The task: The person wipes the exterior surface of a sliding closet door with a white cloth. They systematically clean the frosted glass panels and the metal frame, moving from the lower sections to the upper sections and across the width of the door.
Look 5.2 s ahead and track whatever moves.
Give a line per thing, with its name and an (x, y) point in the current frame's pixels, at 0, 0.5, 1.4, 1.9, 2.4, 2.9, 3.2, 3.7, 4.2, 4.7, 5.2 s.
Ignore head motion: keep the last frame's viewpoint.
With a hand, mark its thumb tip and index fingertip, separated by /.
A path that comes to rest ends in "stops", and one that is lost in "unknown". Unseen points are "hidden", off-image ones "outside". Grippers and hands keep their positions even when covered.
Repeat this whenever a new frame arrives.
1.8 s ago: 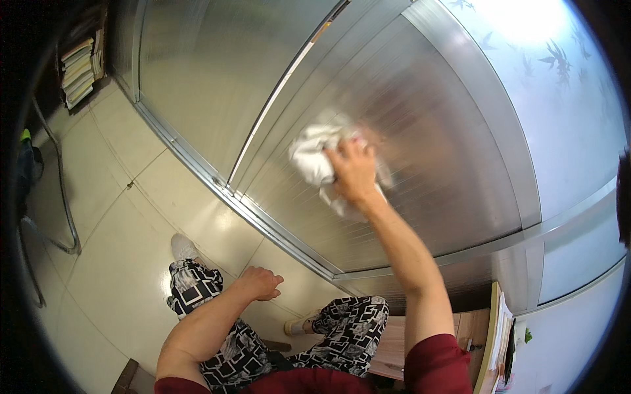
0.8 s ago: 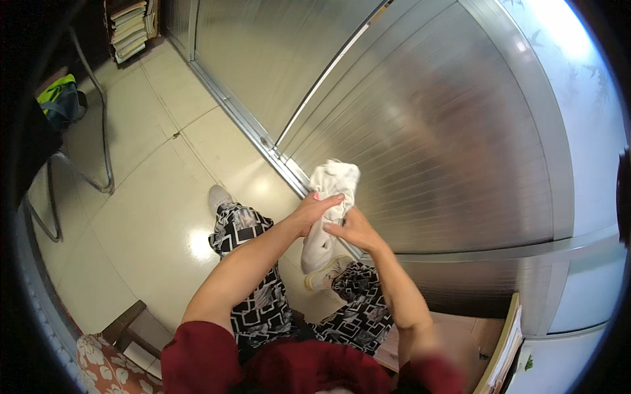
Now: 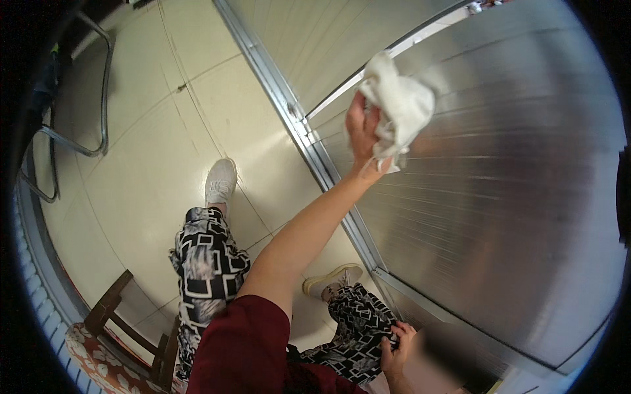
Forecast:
white cloth: (396, 106) (310, 145) (330, 167) (471, 200) (348, 194) (408, 220) (459, 256) (362, 228) (405, 288) (377, 305) (408, 242)
left hand: (405, 122)/(372, 88) (318, 148)/(308, 148) (338, 170)/(329, 172) (471, 217)/(453, 187) (360, 203)/(353, 196) (419, 236)/(412, 233) (457, 261)/(452, 231) (363, 221)/(367, 222) (417, 278)/(417, 277) (366, 320)/(381, 288) (341, 294)/(357, 275)
right hand: (384, 340)/(392, 330) (386, 344)/(395, 337) (387, 348)/(395, 340) (387, 351)/(395, 342) (385, 351)/(392, 343) (387, 350)/(393, 341) (387, 351)/(394, 341) (384, 360)/(391, 350) (392, 344)/(401, 336) (386, 306)/(396, 291) (395, 242)/(406, 246)

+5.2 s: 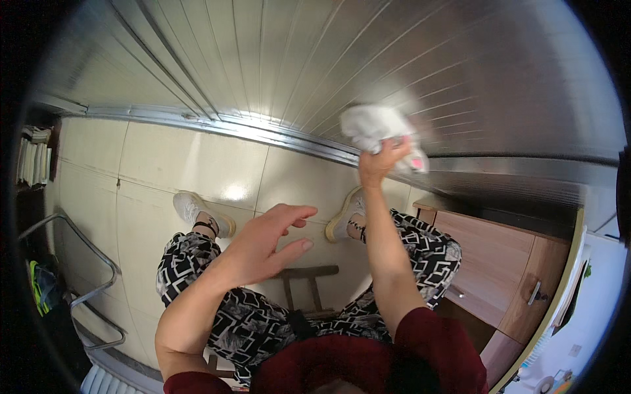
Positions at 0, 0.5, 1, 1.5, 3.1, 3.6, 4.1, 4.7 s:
white cloth: (380, 131) (355, 162) (397, 124) (581, 88) hidden hidden hidden hidden
wooden chair with floral cushion: (306, 284) (306, 284) (306, 284) (306, 284) (306, 284) (306, 284) (251, 347) (204, 393)
left hand: (304, 245)/(311, 211) (314, 254)/(318, 221) (304, 244)/(308, 214) (302, 231)/(307, 202) unknown
right hand: (368, 141)/(380, 136) (378, 155)/(372, 150) (453, 128)/(432, 113) (565, 93)/(593, 102) unknown

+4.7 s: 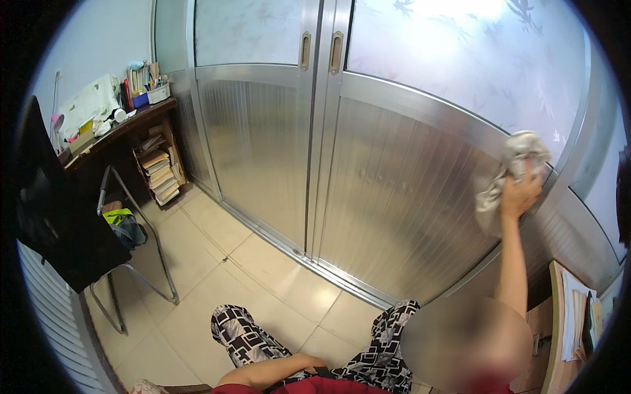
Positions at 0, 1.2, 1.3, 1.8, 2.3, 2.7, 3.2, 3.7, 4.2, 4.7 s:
white cloth: (511, 172) (331, 104) (329, 115) (287, 112) (304, 87) (290, 154) (284, 42) (309, 41) (275, 52) (286, 44)
wooden chair with floral cushion: (163, 388) (194, 388) (196, 388) (288, 339) (276, 328) (273, 328) (253, 311) hidden hidden hidden
left hand: (323, 376)/(326, 371) (335, 381)/(338, 380) (331, 381)/(334, 381) (291, 362)/(295, 363) (272, 347)/(277, 349) (271, 340)/(277, 343) (244, 317)/(250, 320) (253, 306)/(259, 307) (244, 281)/(249, 277) (234, 241)/(240, 237)
right hand: (515, 177)/(527, 161) (329, 85)/(319, 77) (311, 100)/(308, 96) (296, 105)/(293, 100) (313, 71)/(299, 66) (291, 155)/(289, 152) (290, 39)/(286, 33) (318, 34)/(310, 27) (284, 34)/(276, 28) (292, 30)/(282, 20)

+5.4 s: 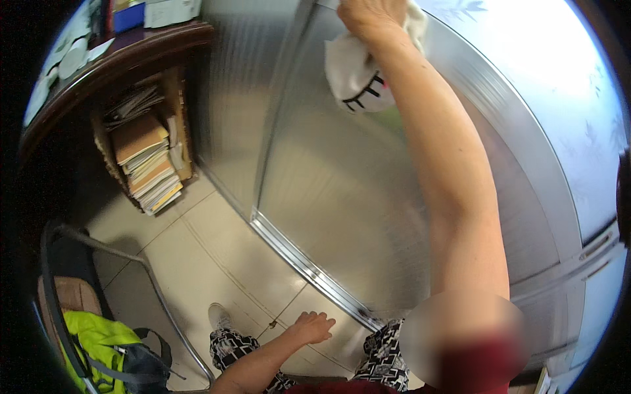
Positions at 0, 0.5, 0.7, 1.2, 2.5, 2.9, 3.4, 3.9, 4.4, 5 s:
white cloth: (360, 61) (529, 180) (561, 237) (526, 259) (430, 274) (482, 201) (523, 150) (387, 206) (363, 197) (352, 197)
left hand: (329, 336)/(330, 324) (312, 325)/(313, 312) (302, 329)/(303, 316) (300, 336)/(300, 322) (307, 335)/(307, 322) (313, 338)/(314, 325) (312, 332)/(312, 319) (311, 326)/(312, 311) (315, 330)/(317, 314) (317, 331)/(322, 316)
right hand: outside (548, 166)/(548, 148) (570, 234)/(578, 222) (538, 266)/(541, 264) (433, 280)/(428, 277) (476, 224)/(473, 213) (525, 167)/(526, 144) (403, 217)/(390, 207) (364, 212)/(355, 204) (339, 197)/(336, 188)

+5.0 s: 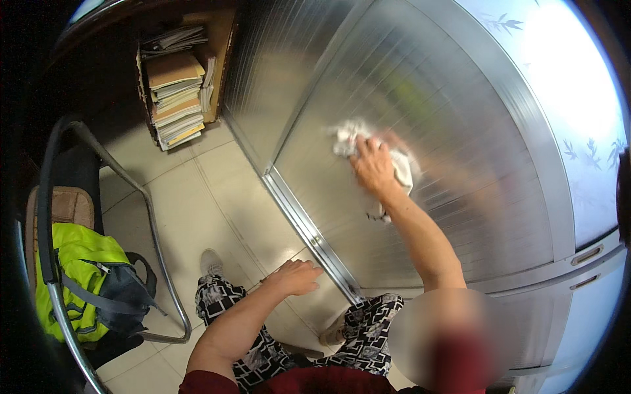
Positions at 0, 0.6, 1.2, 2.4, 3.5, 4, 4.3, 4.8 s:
white cloth: (373, 158) (356, 49) (371, 40) (489, 215) (402, 280) (460, 249) (402, 279) (394, 282)
left hand: (312, 287)/(319, 273) (316, 299)/(320, 283) (319, 301)/(322, 286) (292, 286)/(294, 273) (281, 289)/(282, 277) (283, 293)/(284, 281) (288, 293)/(290, 281) (302, 299)/(305, 285)
right hand: (361, 154)/(359, 147) (352, 55)/(352, 48) (378, 32)/(376, 22) (491, 245)/(492, 238) (411, 295)/(410, 289) (448, 280)/(457, 271) (415, 292)/(413, 280) (399, 298)/(402, 284)

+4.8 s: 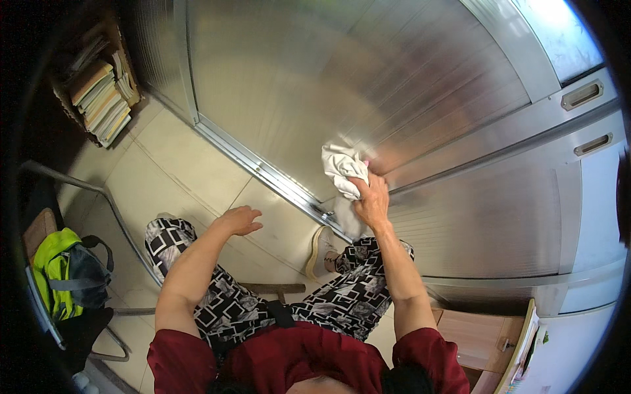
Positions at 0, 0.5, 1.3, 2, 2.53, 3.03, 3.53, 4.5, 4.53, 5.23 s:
white cloth: (346, 177) (350, 206) (330, 162) (318, 120) (273, 138) (240, 95) (232, 42) (238, 139) (242, 143) (251, 154)
left hand: (260, 227)/(260, 213) (358, 206)/(346, 176) (333, 169)/(313, 134) (319, 123)/(296, 109) (270, 122)/(259, 119) (254, 93)/(237, 87) (256, 43)/(235, 34) (226, 127)/(226, 134) (230, 131)/(230, 137) (247, 145)/(242, 146)
right hand: (359, 195)/(355, 177) (352, 208)/(357, 191) (365, 272)/(369, 258) (359, 254)/(362, 242) (358, 250)/(360, 238) (356, 248)/(358, 237) (358, 248)/(360, 237) stops

